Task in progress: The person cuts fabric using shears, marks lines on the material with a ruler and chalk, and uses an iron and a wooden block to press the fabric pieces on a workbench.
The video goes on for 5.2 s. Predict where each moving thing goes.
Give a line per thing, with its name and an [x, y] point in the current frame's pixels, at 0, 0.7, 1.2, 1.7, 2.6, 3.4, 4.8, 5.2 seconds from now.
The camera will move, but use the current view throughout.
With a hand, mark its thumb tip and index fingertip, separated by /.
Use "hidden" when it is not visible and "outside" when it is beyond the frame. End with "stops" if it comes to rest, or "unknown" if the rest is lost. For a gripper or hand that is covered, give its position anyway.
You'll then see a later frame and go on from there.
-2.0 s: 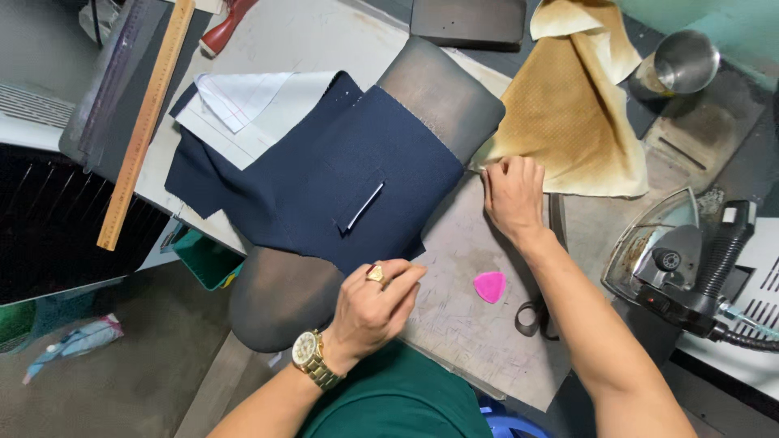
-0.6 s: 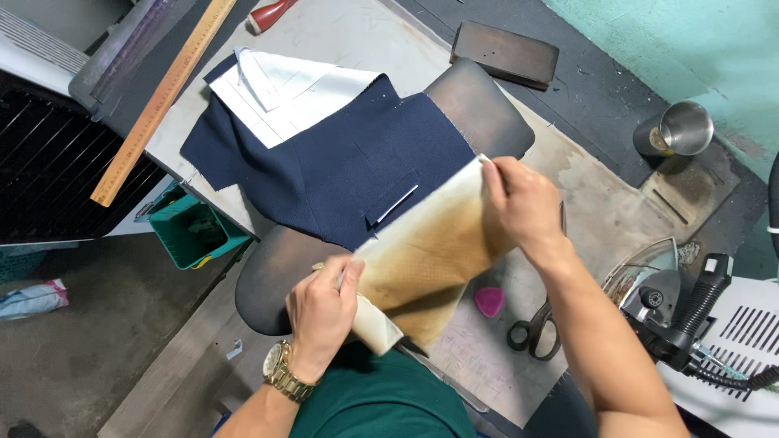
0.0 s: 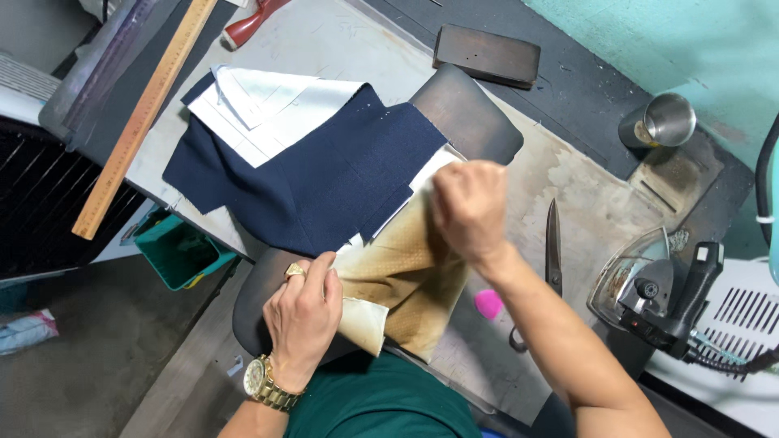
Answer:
scorched cream pressing cloth: [404, 262] [439, 274] stops
steam iron with black handle: [660, 296] [660, 296] [660, 296] [598, 331] [425, 225] [400, 256] [401, 246] [439, 188]
dark wooden pressing block: [487, 56] [487, 56] [487, 56] [487, 56] [492, 56] [416, 36] stops
left hand: [329, 270]/[335, 253] [427, 168]/[431, 152] [406, 227]/[403, 195] [387, 213]/[399, 188] [445, 57]/[461, 44] [388, 56]/[404, 29] stops
right hand: [433, 177]/[436, 177] [500, 210]/[524, 188] [662, 307]/[692, 305] [652, 295]/[642, 323] [453, 176]/[463, 216] [427, 224]/[430, 262] [428, 222]/[439, 257] [461, 152]/[486, 194]

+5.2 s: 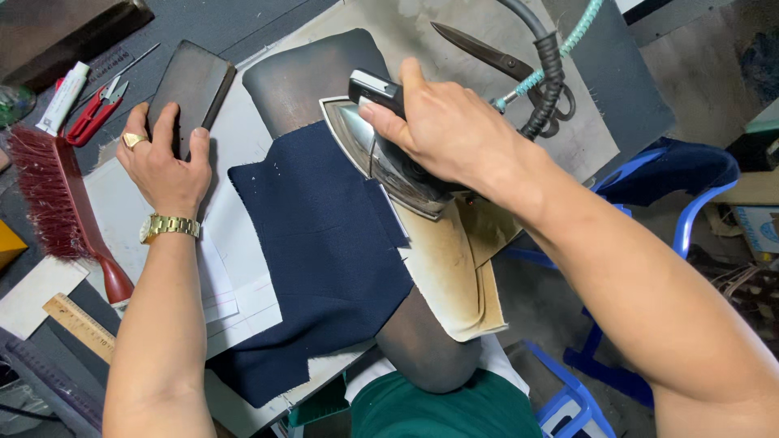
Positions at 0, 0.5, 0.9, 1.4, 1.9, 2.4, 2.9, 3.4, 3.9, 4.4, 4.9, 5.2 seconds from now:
scorched cream pressing cloth: [444, 249] [444, 249] [444, 249] [444, 249] [444, 249] [444, 249] [444, 249] [444, 249] [458, 201] outside outside outside
steam iron with black handle: [387, 152] [434, 224] [444, 276] [413, 157] outside outside stops
dark wooden pressing block: [191, 94] [190, 98] [187, 99] [212, 248] [465, 186] [435, 184] [435, 199] [426, 206] [431, 208] [497, 164] [460, 152] [363, 156]
left hand: [199, 132]/[177, 108] [197, 132]/[176, 108] [202, 133]/[177, 112] [240, 272]/[198, 259] [488, 210]/[460, 207] [451, 201]/[425, 203] [460, 229]/[428, 235] [457, 232]/[425, 238] [461, 233]/[436, 237] [525, 200]/[502, 195] [487, 223]/[458, 211] [413, 239]/[394, 240]
right hand: [366, 115]/[418, 106] [428, 194]/[458, 195] [442, 246]/[469, 238] [387, 117]/[423, 103] outside outside [480, 55]/[462, 39] [405, 111]/[394, 97] [415, 109]/[409, 120] outside [496, 162]/[456, 132] [402, 174]/[365, 141]

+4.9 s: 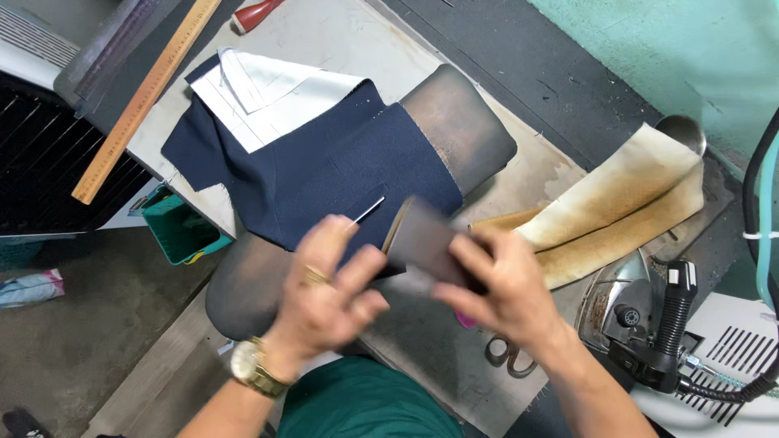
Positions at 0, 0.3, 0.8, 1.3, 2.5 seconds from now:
dark wooden pressing block: [432, 247] [406, 170] [542, 223] [536, 213] [536, 213]
left hand: [374, 286]/[377, 253] [344, 230]/[338, 211] [354, 199]/[355, 190] [361, 194]/[368, 184] [371, 177]/[374, 172]
right hand: [436, 289]/[449, 240] [402, 214]/[419, 172] [512, 235]/[555, 220] [394, 217]/[399, 210] [370, 218]/[392, 235]

